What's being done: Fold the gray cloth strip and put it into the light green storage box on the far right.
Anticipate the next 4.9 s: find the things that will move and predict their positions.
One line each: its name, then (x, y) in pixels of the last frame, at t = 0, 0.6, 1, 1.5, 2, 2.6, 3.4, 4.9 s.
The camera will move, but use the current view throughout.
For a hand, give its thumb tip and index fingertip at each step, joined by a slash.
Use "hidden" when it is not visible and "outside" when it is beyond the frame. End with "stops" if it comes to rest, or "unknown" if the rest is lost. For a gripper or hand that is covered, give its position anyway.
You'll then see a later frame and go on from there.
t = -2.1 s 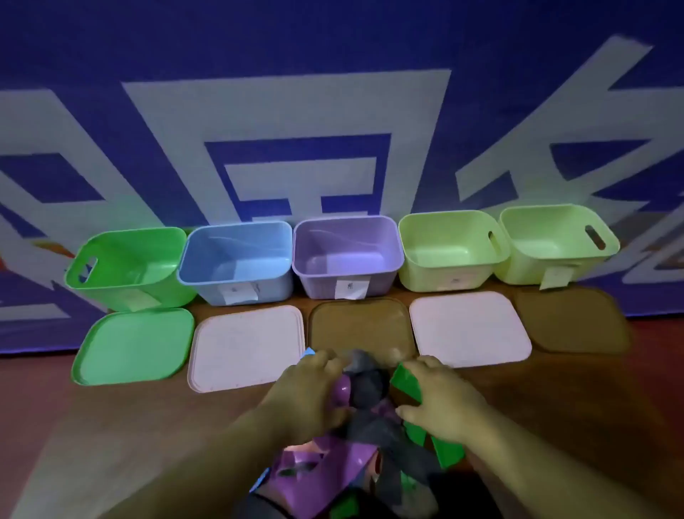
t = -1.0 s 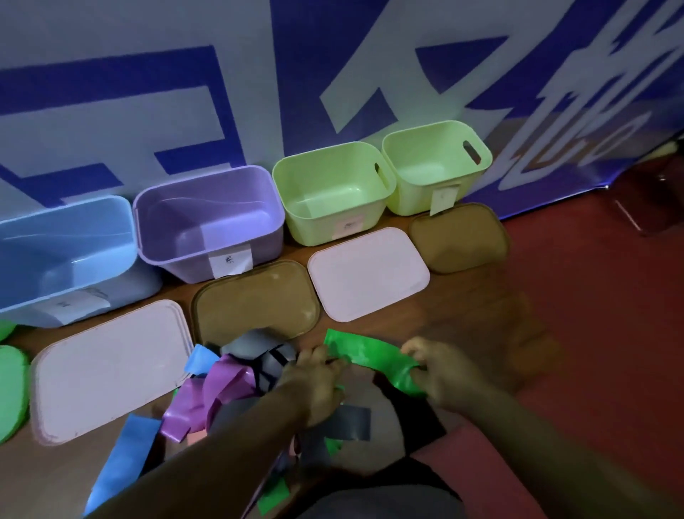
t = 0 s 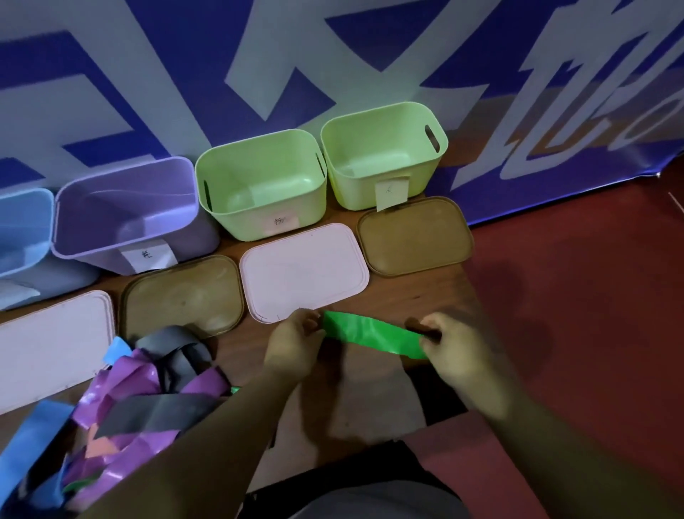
green cloth strip: (374, 334) (391, 341) stops
green cloth strip: (175, 434) (175, 434) (182, 420) (130, 396) (300, 345) (415, 341) (346, 349) (346, 349)
left hand: (320, 334)/(318, 324) (201, 416)/(208, 395) (176, 424)/(187, 409) (208, 394)/(213, 352) (281, 357)/(286, 351) (360, 340)/(368, 328) (95, 468)/(89, 435) (114, 510)/(111, 459)
right hand: (422, 342)/(419, 328) (255, 408)/(257, 387) (243, 398)/(246, 400) (224, 366)/(221, 355) (357, 318)/(351, 304) (445, 356)/(454, 342) (183, 424)/(188, 377) (170, 491)/(172, 495)

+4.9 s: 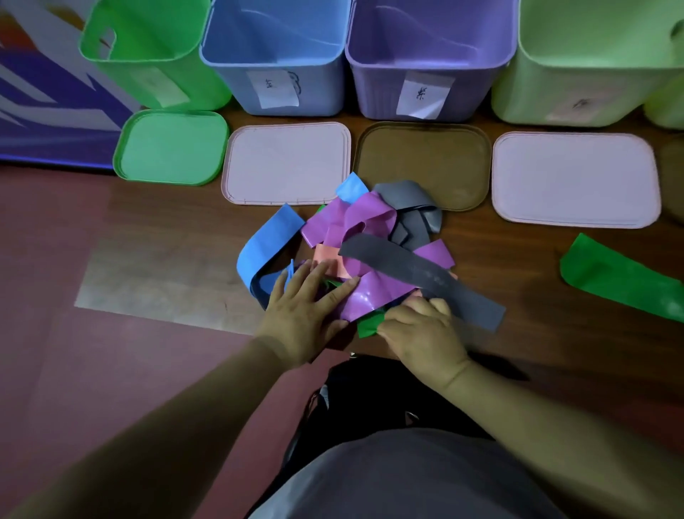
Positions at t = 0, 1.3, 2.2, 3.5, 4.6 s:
green cloth strip: (371, 324) (470, 277) (530, 288) (643, 304) (649, 290)
left hand: (346, 319)/(351, 276) (406, 284)/(415, 259) (452, 291)/(443, 259) (470, 307)/(479, 265) (414, 265)/(416, 234)
right hand: (386, 329)/(390, 333) (490, 275)/(485, 252) (527, 289)/(516, 266) outside (436, 311)/(434, 279)

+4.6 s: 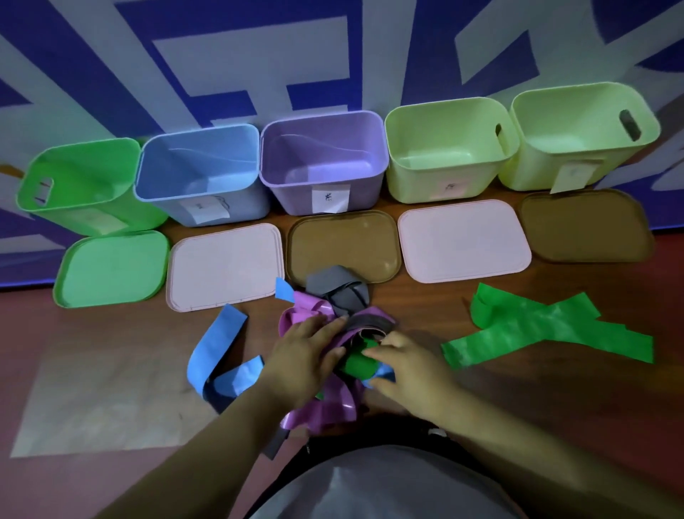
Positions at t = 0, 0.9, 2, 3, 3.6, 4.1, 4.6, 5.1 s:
green cloth strip: (360, 362) (380, 333) (511, 317) stops
gray cloth strip: (363, 323) (363, 323) (363, 323) (335, 326) (331, 279) (336, 272) (292, 277) (190, 300)
left hand: (341, 347)/(341, 316) (332, 320)/(340, 310) (478, 335)/(481, 320) (313, 335)/(321, 328) (322, 284)/(327, 273) (282, 287)/(287, 270) (238, 277)/(245, 277) (129, 324)/(139, 327)
right hand: (370, 383)/(364, 352) (394, 337)/(388, 332) (552, 350)/(551, 317) (357, 344)/(364, 320) (353, 314)/(356, 279) (361, 265)/(350, 254) (317, 259)/(304, 250) (198, 285)/(187, 280)

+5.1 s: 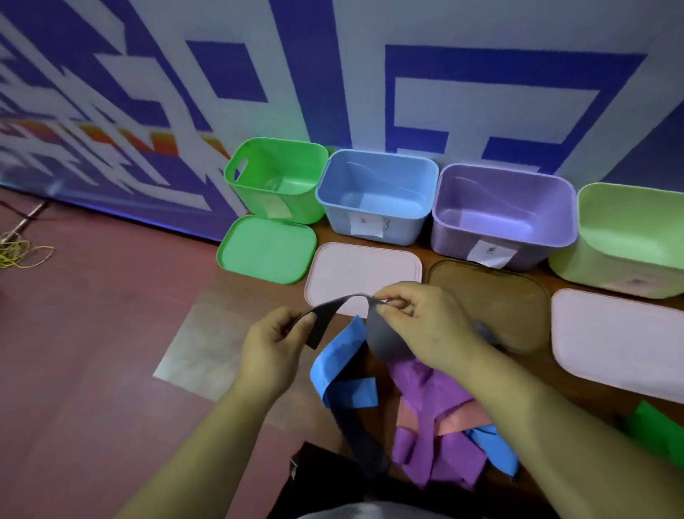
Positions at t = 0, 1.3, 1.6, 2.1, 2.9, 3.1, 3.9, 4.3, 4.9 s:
gray cloth strip: (369, 316) (260, 314) stops
gray cloth strip: (361, 441) (332, 410) (350, 400) (402, 377) (307, 326) (269, 327) (213, 346) (232, 340) (232, 340)
blue cloth strip: (335, 369) (320, 363) (337, 356) (337, 362) (294, 371) (294, 371) (318, 339) (332, 357) (338, 383)
left hand: (309, 317)/(317, 323) (309, 382)/(326, 353) (327, 379)/(346, 358) (329, 363)/(337, 351) (305, 309)/(312, 305) (266, 316)/(270, 299) (228, 356)/(235, 341) (318, 360)/(326, 337) (466, 342)/(472, 312)
right hand: (383, 306)/(374, 297) (324, 420)/(348, 406) (363, 405)/(361, 411) (417, 360)/(412, 371) (330, 338)/(325, 346) (294, 331)/(294, 338) (272, 356)/(280, 346) (393, 380)/(402, 367) (489, 372)/(503, 349)

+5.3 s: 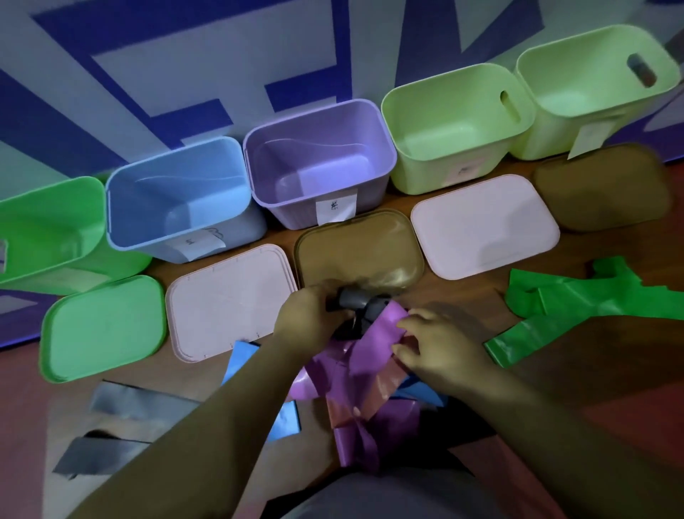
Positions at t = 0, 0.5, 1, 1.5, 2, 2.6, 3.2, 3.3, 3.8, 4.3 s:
gray cloth strip: (351, 300) (308, 289) (291, 309) (312, 304) (227, 306) (13, 445) (98, 445) (103, 445) (102, 455) (102, 455)
gray cloth strip: (375, 310) (369, 309) (364, 315) (376, 322) (279, 290) (75, 444) (151, 408) stops
blue cloth strip: (243, 362) (243, 362) (243, 362) (243, 362) (243, 362) (243, 362) (243, 362) (243, 362) (243, 362) (233, 397)
purple cloth strip: (374, 345) (374, 345) (374, 345) (374, 345) (374, 345) (374, 345) (374, 345) (374, 345) (374, 345) (326, 401)
left hand: (348, 311)/(345, 284) (307, 306)/(297, 286) (290, 324)/(281, 315) (311, 326)/(309, 314) (226, 329)/(219, 314) outside (58, 483)/(57, 450) (72, 481)/(71, 450) (198, 452)/(199, 409) (238, 431)/(242, 425)
right hand: (395, 347)/(397, 327) (363, 320)/(376, 298) (372, 319)/(366, 303) (379, 308)/(370, 303) (278, 300)/(267, 287) (23, 462)/(5, 463) (122, 425)/(124, 407) (129, 424)/(132, 403) (259, 423)/(260, 403) (313, 393)/(314, 373)

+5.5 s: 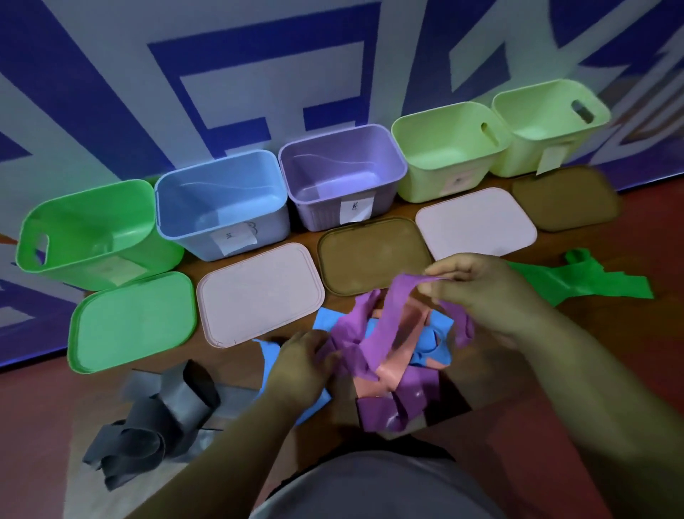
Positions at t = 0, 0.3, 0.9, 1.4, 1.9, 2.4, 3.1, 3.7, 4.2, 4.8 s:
purple cloth strip: (401, 305) (468, 269) (476, 291) (462, 281) stops
purple cloth strip: (347, 334) (364, 305) (351, 325) (360, 328) (346, 316) (444, 305) (472, 306) stops
purple cloth strip: (398, 401) (398, 401) (398, 401) (398, 401) (398, 401) (398, 401) (398, 401) (398, 401) (378, 391) (340, 343)
salmon pink cloth strip: (401, 348) (401, 348) (401, 348) (408, 330) (424, 306) (424, 306) (424, 306) (424, 306) (407, 307) (377, 339)
left hand: (339, 353)/(335, 343) (384, 346)/(375, 321) (408, 345)/(398, 323) (343, 336)/(344, 327) (334, 296)/(339, 290) (438, 281)/(443, 285) (433, 288)/(437, 286) (368, 356)/(363, 351) (366, 366)/(356, 361) (311, 340)/(311, 341)
right hand: (420, 293)/(425, 277) (478, 260)/(485, 255) (473, 349)/(478, 328) (390, 357)/(392, 326) (347, 331)/(354, 307) (467, 286)/(480, 296) (492, 279)/(497, 273) (416, 369)/(410, 349) (393, 383)/(390, 359) (387, 359)/(385, 345)

